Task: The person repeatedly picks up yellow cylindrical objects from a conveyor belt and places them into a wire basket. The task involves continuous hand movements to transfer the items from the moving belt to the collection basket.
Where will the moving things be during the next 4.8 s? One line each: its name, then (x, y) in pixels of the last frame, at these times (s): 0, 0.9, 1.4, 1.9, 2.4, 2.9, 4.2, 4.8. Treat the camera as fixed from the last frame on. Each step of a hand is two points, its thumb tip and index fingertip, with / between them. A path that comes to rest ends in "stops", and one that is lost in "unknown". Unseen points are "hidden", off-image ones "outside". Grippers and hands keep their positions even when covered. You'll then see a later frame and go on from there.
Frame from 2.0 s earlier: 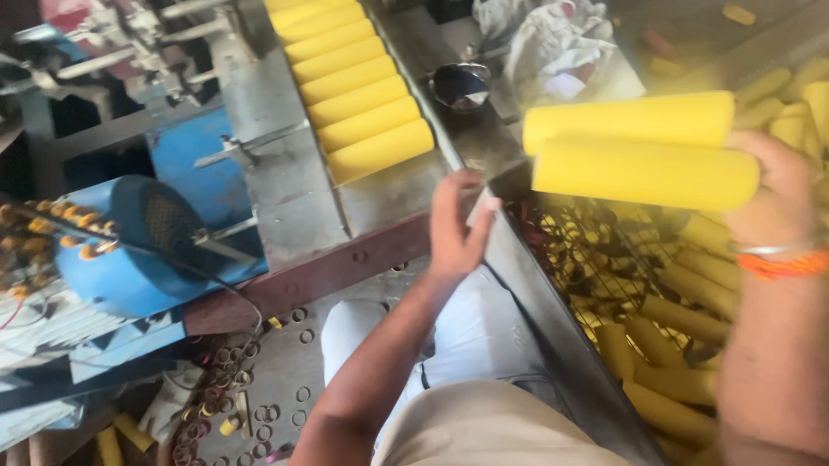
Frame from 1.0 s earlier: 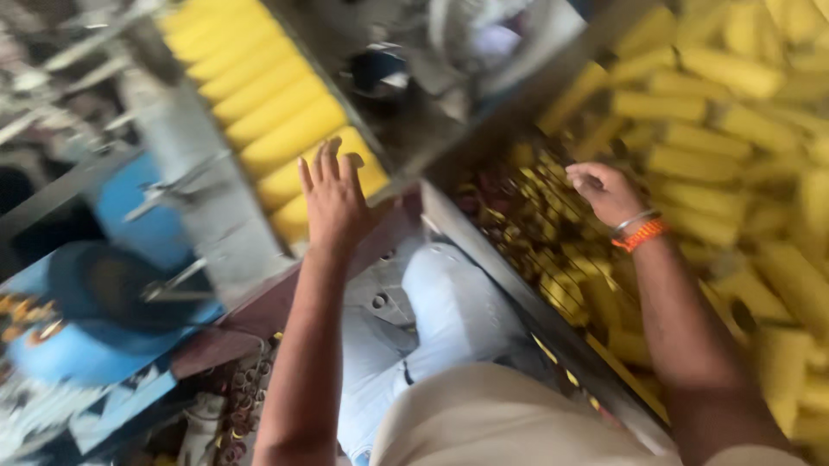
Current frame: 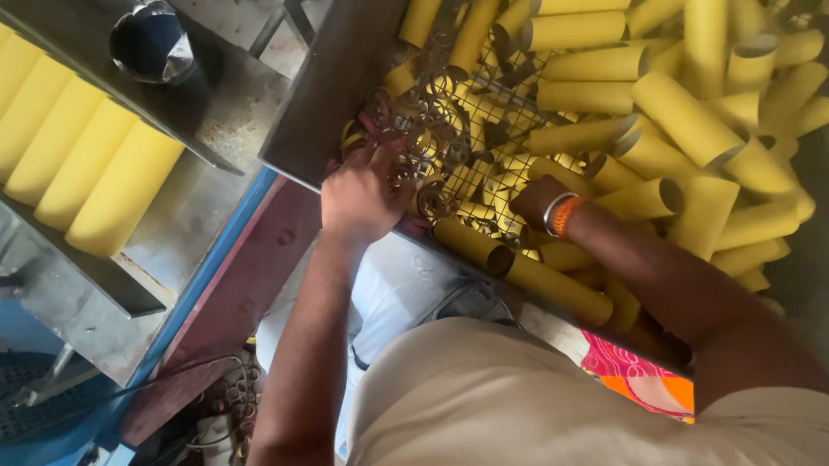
pair of yellow tubes: hidden (436, 123) (195, 202) (178, 219) (110, 194) stops
left hand: (417, 184)/(397, 148) (380, 238)/(354, 213) (245, 215)/(159, 182) (287, 198)/(229, 159) (431, 190)/(422, 162) (438, 194)/(425, 169) (245, 245)/(162, 231) (255, 220)/(193, 202)
right hand: (533, 212)/(524, 211) (523, 74)/(522, 50) (225, 160)/(168, 156) (468, 172)/(466, 163) (615, 87)/(632, 53) (633, 82)/(654, 40) (208, 164)/(186, 144) (415, 127)/(414, 111)

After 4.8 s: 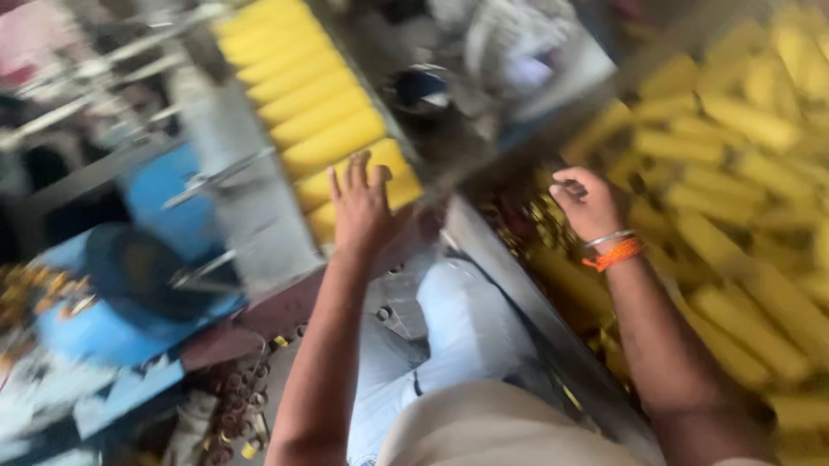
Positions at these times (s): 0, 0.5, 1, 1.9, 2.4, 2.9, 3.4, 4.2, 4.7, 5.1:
pair of yellow tubes: (360, 188) (284, 106) stops
pair of yellow tubes: hidden hidden (541, 257) (560, 201) (335, 194) (317, 156) stops
pair of yellow tubes: hidden hidden hidden hidden hidden hidden hidden (591, 304) (533, 143) (343, 185)
left hand: (419, 205)/(387, 172) (546, 246)/(540, 215) (552, 249)/(545, 217) (502, 273)/(494, 239) (376, 219)/(342, 175) (461, 210)/(444, 174) (540, 252)/(531, 223) (535, 262)/(528, 244) (475, 291)/(452, 288) (403, 218)/(356, 175)
right hand: (555, 194)/(558, 183) (583, 262)/(587, 242) (556, 259)/(552, 236) (622, 174)/(621, 144) (372, 158)/(366, 145) (598, 245)/(605, 239) (557, 266)/(549, 238) (585, 268)/(584, 266) (628, 119)/(630, 87) (394, 133)/(389, 116)

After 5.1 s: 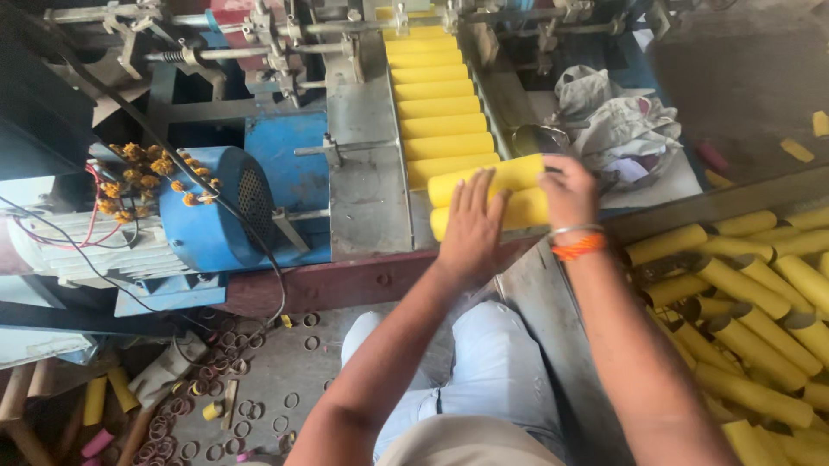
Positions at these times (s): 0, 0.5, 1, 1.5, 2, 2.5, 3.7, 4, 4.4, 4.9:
pair of yellow tubes: (490, 197) (463, 205) (440, 118) stops
pair of yellow tubes: hidden hidden hidden (687, 444) (728, 330) (585, 207) (453, 159) stops
left hand: (523, 245)/(504, 193) (502, 238)/(491, 191) (606, 333)/(607, 311) (610, 335)/(613, 308) (625, 329)/(629, 293) (529, 294)/(521, 271) (583, 282)/(587, 242) (595, 306)/(599, 277) (594, 299)/(601, 281) (599, 302)/(603, 291)
right hand: (538, 176)/(539, 160) (624, 281)/(624, 275) (668, 404)/(662, 390) (695, 414)/(688, 409) (779, 348)/(780, 335) (649, 210)/(669, 178) (651, 343)/(657, 336) (615, 355)/(605, 347) (572, 349)/(564, 345) (715, 323)/(711, 311)

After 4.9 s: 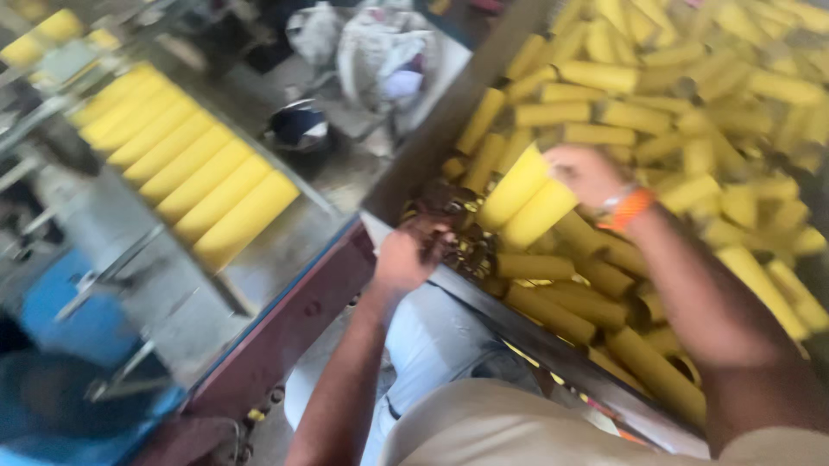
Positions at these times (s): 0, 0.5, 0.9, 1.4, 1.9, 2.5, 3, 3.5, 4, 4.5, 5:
pair of yellow tubes: (528, 198) (368, 179) (265, 225) (252, 216) (212, 165) stops
pair of yellow tubes: hidden hidden hidden hidden hidden hidden (567, 203) (526, 159) (381, 163) (298, 202) (178, 188)
left hand: (448, 237)/(447, 223) (341, 291)/(326, 295) (312, 283)/(271, 264) (271, 247)/(248, 227) (464, 238)/(456, 212) (452, 250)/(435, 229) (436, 223)/(427, 196) (418, 215)/(414, 197) (373, 237)/(325, 211) (329, 230)/(286, 190) (461, 224)/(452, 187)
right hand: (554, 171)/(546, 162) (416, 138)/(408, 110) (315, 169)/(301, 151) (394, 188)/(394, 182) (542, 230)/(541, 205) (494, 183)/(490, 180) (577, 213)/(574, 205) (564, 149)/(565, 139) (433, 126)/(434, 100) (333, 163)/(335, 155) (555, 244)/(555, 229)

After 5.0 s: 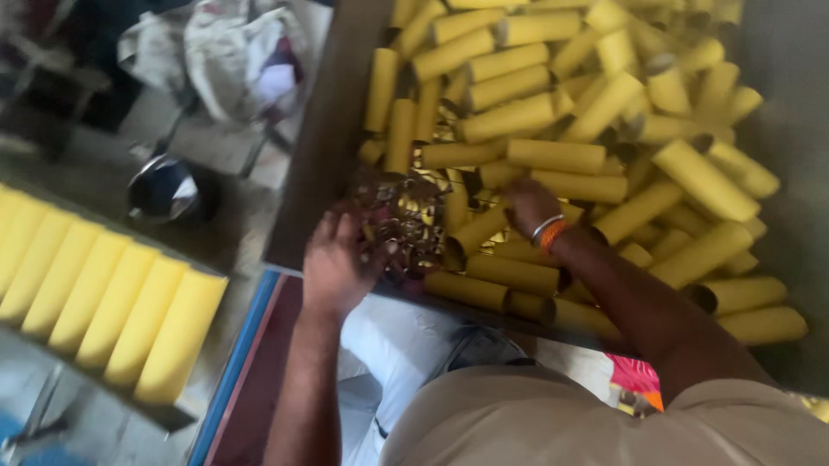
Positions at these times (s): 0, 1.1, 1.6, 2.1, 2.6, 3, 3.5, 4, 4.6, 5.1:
pair of yellow tubes: hidden (426, 156) (210, 267) (150, 335) (110, 349) stops
pair of yellow tubes: hidden hidden hidden hidden hidden hidden hidden hidden (161, 315) (116, 357)
left hand: (384, 249)/(360, 212) (401, 263)/(384, 237) (269, 353)/(217, 352) (205, 332)/(132, 323) (321, 279)/(282, 250) (379, 268)/(358, 242) (374, 269)/(358, 253) (357, 274)/(347, 257) (242, 339)/(160, 325) (186, 361)/(107, 348)
right hand: (504, 209)/(500, 192) (473, 129)/(471, 89) (245, 203)/(218, 170) (169, 277)/(143, 271) (443, 211)/(444, 195) (425, 226)/(419, 201) (393, 186)/(388, 181) (429, 197)/(434, 182) (216, 227)/(195, 209) (196, 274)/(187, 268)

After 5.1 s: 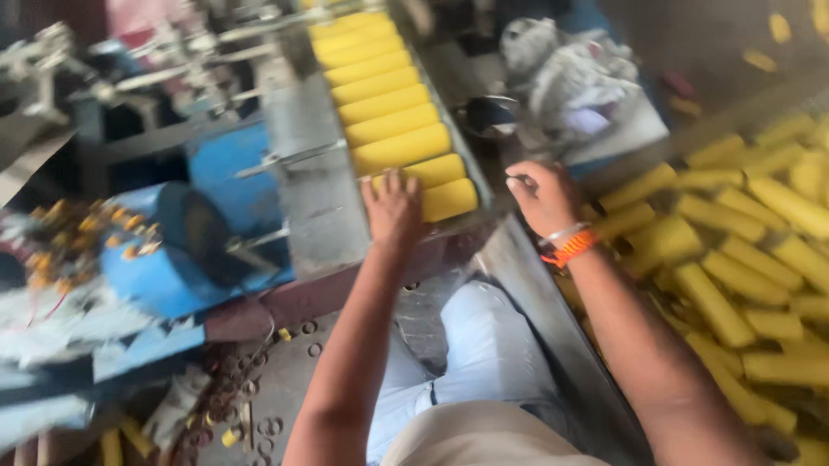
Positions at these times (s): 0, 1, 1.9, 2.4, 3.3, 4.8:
pair of yellow tubes: (421, 189) (401, 152) stops
pair of yellow tubes: hidden hidden (698, 231) (500, 183) (401, 162) (401, 162)
left hand: (432, 229)/(413, 180) (608, 293)/(604, 262) (616, 274)/(613, 234) (508, 245)/(496, 197) (536, 219)/(526, 169) (575, 242)/(558, 199)
right hand: (516, 187)/(516, 179) (705, 294)/(753, 306) (752, 236)/(769, 212) (562, 163)/(570, 134) (667, 240)/(706, 213) (785, 220)/(796, 203)

